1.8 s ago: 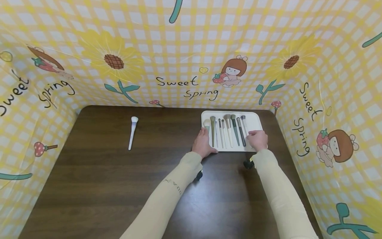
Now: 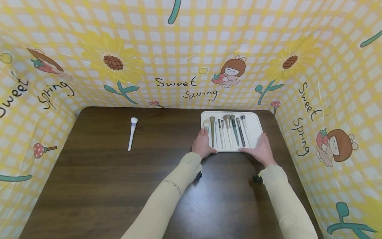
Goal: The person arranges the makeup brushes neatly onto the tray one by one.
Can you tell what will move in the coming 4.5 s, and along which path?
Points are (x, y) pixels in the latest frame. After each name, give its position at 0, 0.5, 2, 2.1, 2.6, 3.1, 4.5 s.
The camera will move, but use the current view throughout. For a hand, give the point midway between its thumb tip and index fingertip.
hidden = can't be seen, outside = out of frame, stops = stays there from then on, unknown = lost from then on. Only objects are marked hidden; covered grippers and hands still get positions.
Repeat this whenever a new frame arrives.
white and lavender makeup brush: (131, 133) (131, 133) (131, 133) (131, 133) (132, 132) (132, 133) (161, 124)
left hand: (205, 139) (204, 138) (162, 122) (154, 122) (126, 132) (127, 138) (155, 130)

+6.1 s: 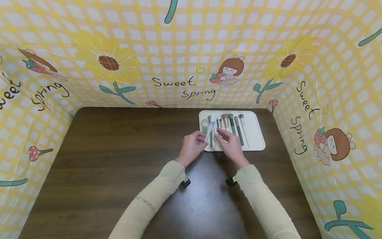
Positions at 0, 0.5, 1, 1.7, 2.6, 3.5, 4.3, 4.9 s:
white and lavender makeup brush: (208, 133) (215, 135) (226, 134) (237, 134) (246, 132) (252, 130) stops
right hand: (209, 131) (208, 136) (219, 133) (229, 133) (238, 132) (247, 132) stops

